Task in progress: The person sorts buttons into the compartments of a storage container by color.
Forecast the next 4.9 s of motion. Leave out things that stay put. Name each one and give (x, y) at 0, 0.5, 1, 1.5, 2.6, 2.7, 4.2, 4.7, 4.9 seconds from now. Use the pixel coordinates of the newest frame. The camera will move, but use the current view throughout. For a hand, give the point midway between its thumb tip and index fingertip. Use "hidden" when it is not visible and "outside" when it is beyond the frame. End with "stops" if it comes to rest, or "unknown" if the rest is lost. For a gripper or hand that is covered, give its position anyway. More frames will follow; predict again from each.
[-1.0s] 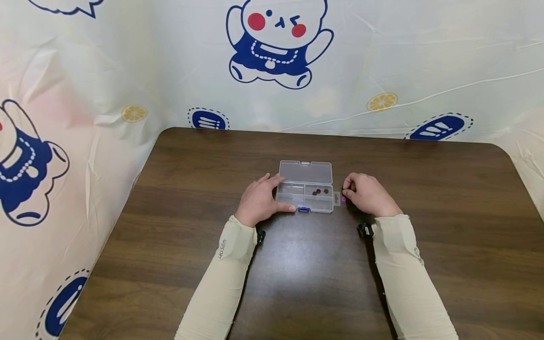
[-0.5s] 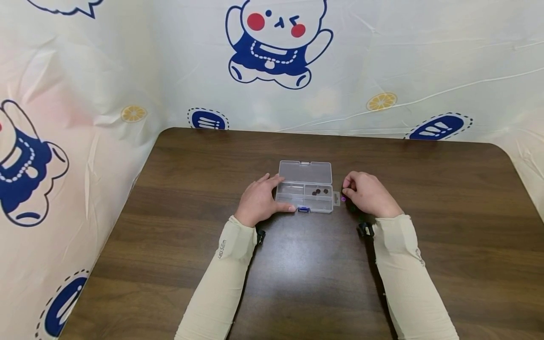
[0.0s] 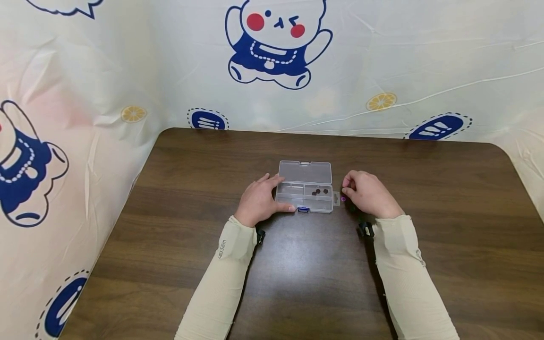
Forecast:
green button: (343, 188) (342, 188) hidden hidden hidden hidden (326, 202) stops
right hand: (338, 189) (336, 189) (333, 191) (329, 194) (321, 203) (321, 203) (333, 198) (342, 200) (343, 201)

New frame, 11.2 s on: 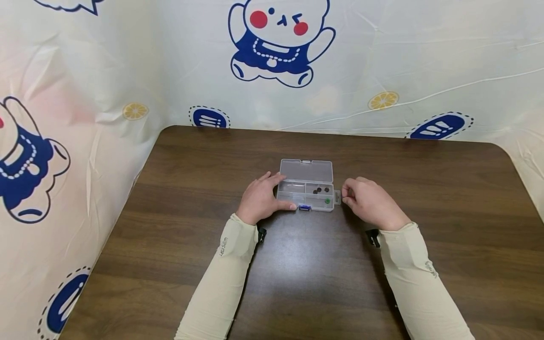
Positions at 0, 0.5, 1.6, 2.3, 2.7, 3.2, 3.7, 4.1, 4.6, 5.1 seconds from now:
right hand: (338, 199) (333, 199) (322, 201) (317, 200) (316, 201) (321, 200) (327, 200) (333, 200) (339, 201) (346, 204)

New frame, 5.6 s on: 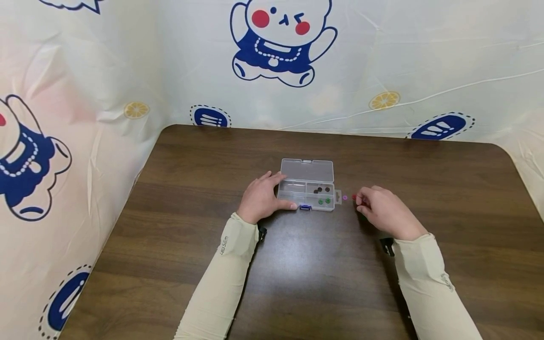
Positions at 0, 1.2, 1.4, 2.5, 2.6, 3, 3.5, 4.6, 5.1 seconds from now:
green button: hidden (362, 215) (362, 215) (362, 215) (362, 215) (362, 215) (361, 215) (357, 211) (353, 208)

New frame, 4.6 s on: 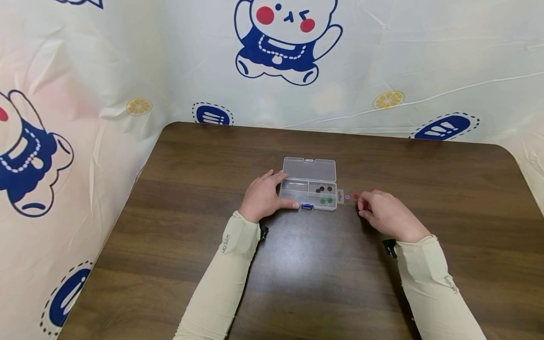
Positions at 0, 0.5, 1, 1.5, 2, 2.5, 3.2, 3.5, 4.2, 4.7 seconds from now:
right hand: (354, 212) (350, 209) (345, 206) (338, 204) (332, 202) (325, 201) (318, 200) (315, 199) (311, 199) (309, 199)

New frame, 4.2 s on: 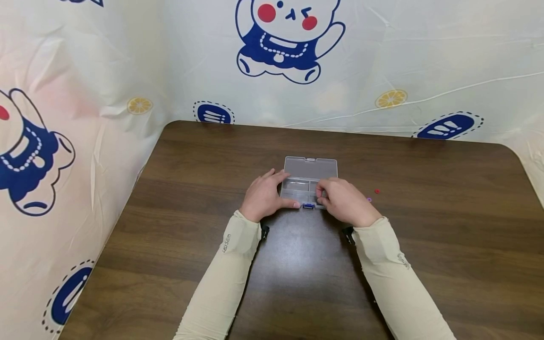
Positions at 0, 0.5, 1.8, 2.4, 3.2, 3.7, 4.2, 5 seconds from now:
right hand: (312, 199) (310, 199) (327, 198) (336, 196) (352, 191) (361, 189) (369, 190) (370, 191)

